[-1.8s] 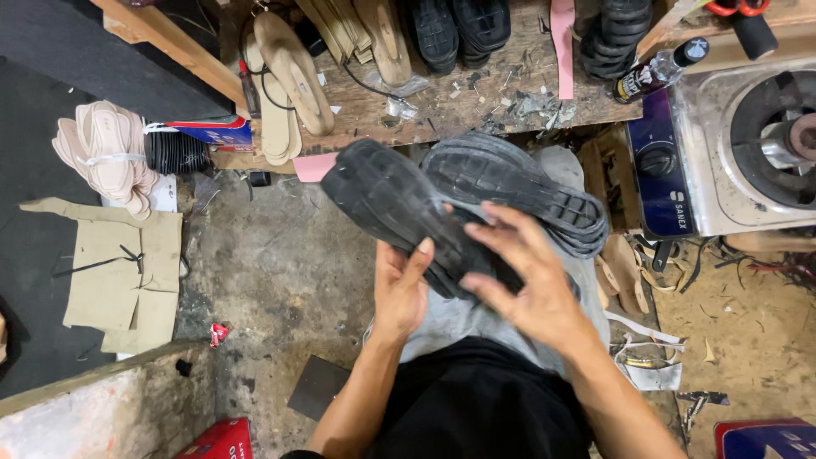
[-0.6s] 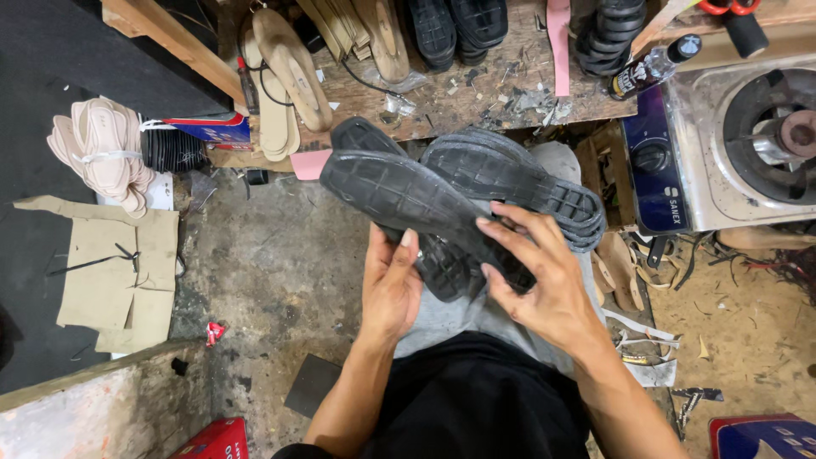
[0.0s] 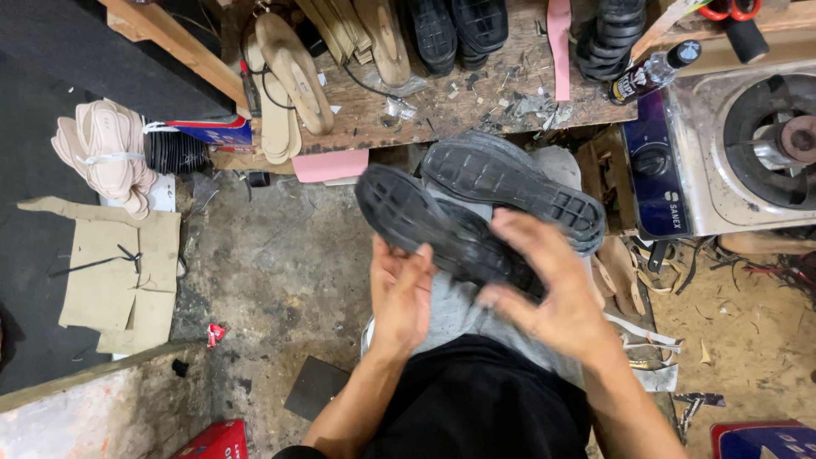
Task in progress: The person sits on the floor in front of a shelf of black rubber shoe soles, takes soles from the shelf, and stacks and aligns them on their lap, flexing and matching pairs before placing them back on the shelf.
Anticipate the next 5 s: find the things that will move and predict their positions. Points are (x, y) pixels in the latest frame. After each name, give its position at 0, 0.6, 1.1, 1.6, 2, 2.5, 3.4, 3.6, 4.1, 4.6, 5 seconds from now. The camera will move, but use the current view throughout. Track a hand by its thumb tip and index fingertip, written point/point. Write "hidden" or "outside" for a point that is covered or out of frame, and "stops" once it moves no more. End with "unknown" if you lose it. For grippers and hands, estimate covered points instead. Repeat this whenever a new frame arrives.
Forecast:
stack of black rubber soles: (444, 232) (487, 253) (486, 250) (438, 215) (516, 198) (544, 172) (503, 209) (508, 206) (512, 203) (511, 189) (511, 189)
stack of black rubber soles: (513, 186) (503, 183) (494, 180) (615, 194) (488, 324) (491, 324) (491, 324) (491, 324) (491, 324) (504, 326) (502, 300)
left hand: (426, 251)/(400, 209) (474, 267)/(484, 258) (487, 254)/(492, 244) (432, 246)/(426, 213) (499, 223)/(513, 170) (514, 217)/(510, 177) (463, 235)/(456, 172) (506, 236)/(513, 181) (450, 202)/(439, 164) (499, 325)/(508, 263) (498, 322)/(514, 291)
right hand: (491, 289)/(498, 231) (537, 192)/(555, 152) (510, 214)/(543, 172) (594, 254)/(645, 217) (525, 362)/(528, 306) (496, 298)/(570, 210) (519, 243)/(571, 164) (521, 242)/(577, 166) (543, 222)/(582, 165) (608, 208)/(615, 189) (541, 348)/(552, 280)

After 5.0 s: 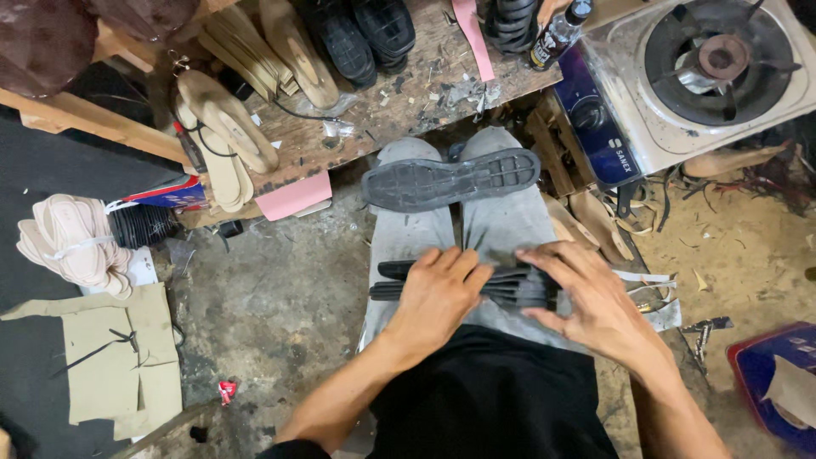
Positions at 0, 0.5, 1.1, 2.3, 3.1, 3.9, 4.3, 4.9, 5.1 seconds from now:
stack of black rubber soles: (450, 180) (450, 180) (450, 180) (450, 180) (450, 180) (459, 188) (458, 205) (472, 181) (501, 101)
stack of black rubber soles: (478, 284) (467, 254) (470, 249) (478, 252) (438, 217) (461, 176) (461, 235) (472, 181) (503, 94)
left hand: (481, 306)/(487, 273) (438, 283)/(412, 240) (469, 282)/(463, 236) (476, 284)/(483, 231) (339, 206)/(333, 175) (394, 189)/(386, 163) (425, 266)/(390, 190) (405, 252)/(347, 214) (413, 250)/(386, 221)
right hand: (527, 320)/(520, 252) (496, 281)/(524, 210) (500, 274)/(521, 195) (524, 279)/(533, 218) (520, 238)/(523, 204) (516, 163)/(525, 125) (527, 259)/(496, 164) (466, 202)/(471, 131) (484, 86)/(484, 87)

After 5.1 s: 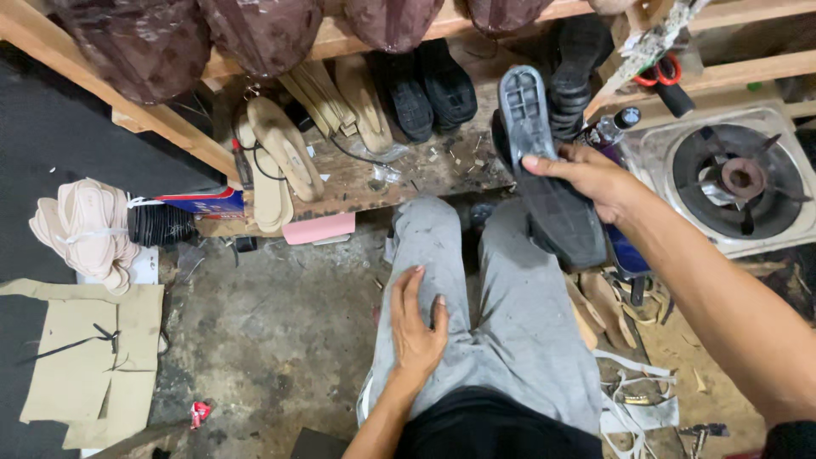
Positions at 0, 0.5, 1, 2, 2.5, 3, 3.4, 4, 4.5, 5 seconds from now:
stack of black rubber soles: (546, 179) (515, 112) (502, 99) (492, 93) stops
stack of black rubber soles: (548, 172) (515, 105) (501, 99) (492, 91) stops
stack of black square-toed soles: (574, 79) (574, 79) (574, 79) (574, 79) (574, 79) (574, 79) (614, 16) (593, 19) outside (699, 34)
left hand: (438, 300)/(417, 268) (437, 297)/(421, 269) (442, 301)/(432, 272) (446, 283)/(443, 262) (528, 88)/(528, 92) (550, 68)/(502, 80) (569, 73)/(566, 84) (586, 76)/(561, 91) (564, 59)/(567, 66) (497, 92)/(505, 109)
right hand: (532, 162)/(526, 162) (500, 71)/(496, 85) (480, 61)/(482, 57) (491, 175)/(486, 168) (512, 222)/(518, 215) (505, 221)/(511, 219) (498, 215)/(499, 208) (491, 213)/(493, 205) (496, 211)/(500, 207) (484, 219)/(491, 216)

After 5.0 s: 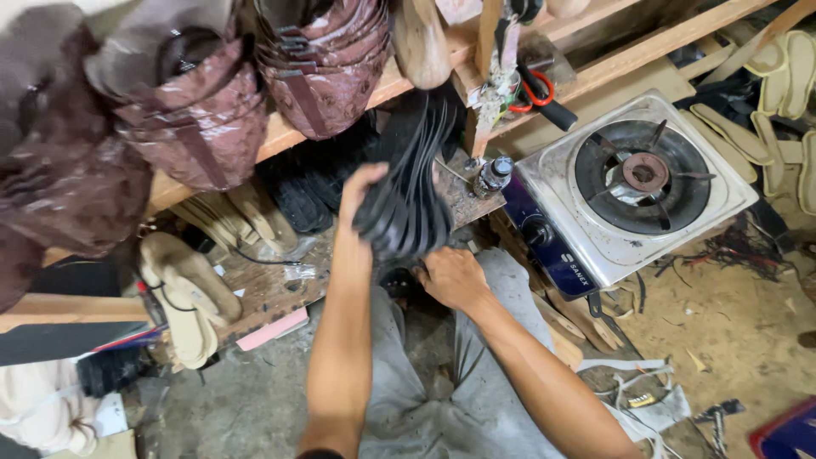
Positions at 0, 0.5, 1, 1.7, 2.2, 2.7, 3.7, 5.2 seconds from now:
stack of black square-toed soles: (408, 185) (366, 430) (322, 438) (358, 388) outside outside outside outside
black square-toed rubber sole: hidden hidden hidden (417, 340) (417, 340) (417, 340) (417, 340) (409, 325)
black square-toed rubber sole: hidden hidden hidden hidden (421, 409) (412, 430) stops
left hand: (375, 166)/(384, 183) (336, 386)/(375, 352) (346, 389)/(347, 358) (381, 380)/(370, 357) outside/(306, 410) outside/(309, 421) (356, 440)/(315, 408) (340, 427)/(305, 396)
right hand: (419, 276)/(427, 269) (425, 311)/(415, 293) (399, 440)/(385, 392) (422, 432)/(406, 392) (483, 432)/(464, 392) outside/(359, 454) outside/(378, 452) (471, 344)/(445, 314)

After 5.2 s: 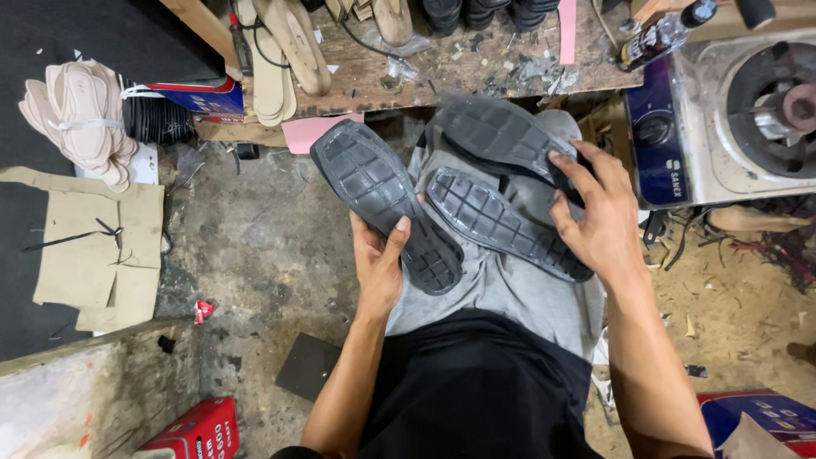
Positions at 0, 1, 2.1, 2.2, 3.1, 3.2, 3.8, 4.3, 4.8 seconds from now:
stack of black square-toed soles: (386, 204) (397, 198) (381, 192) (385, 188) (394, 175) (408, 182) (430, 187) (491, 220) (491, 241)
black square-toed rubber sole: (516, 150) (520, 148) (538, 153) stops
black square-toed rubber sole: (507, 224) (507, 224) (507, 224) (507, 224) (507, 224) (507, 224) (507, 224) (507, 224) (525, 226)
left hand: (408, 222)/(381, 186) (401, 222)/(381, 186) (372, 222)/(364, 190) (386, 223)/(372, 189) (378, 220)/(374, 177) (372, 213)/(369, 169) (407, 196)/(387, 151) (418, 201)/(389, 163) (423, 248)/(402, 191)
right hand: (560, 196)/(554, 156) (577, 195)/(563, 159) (484, 265)/(491, 224) (438, 280)/(448, 224) (460, 270)/(460, 219) (495, 250)/(490, 209) (485, 254)/(489, 216) (565, 258)/(598, 239) (542, 298)/(582, 243)

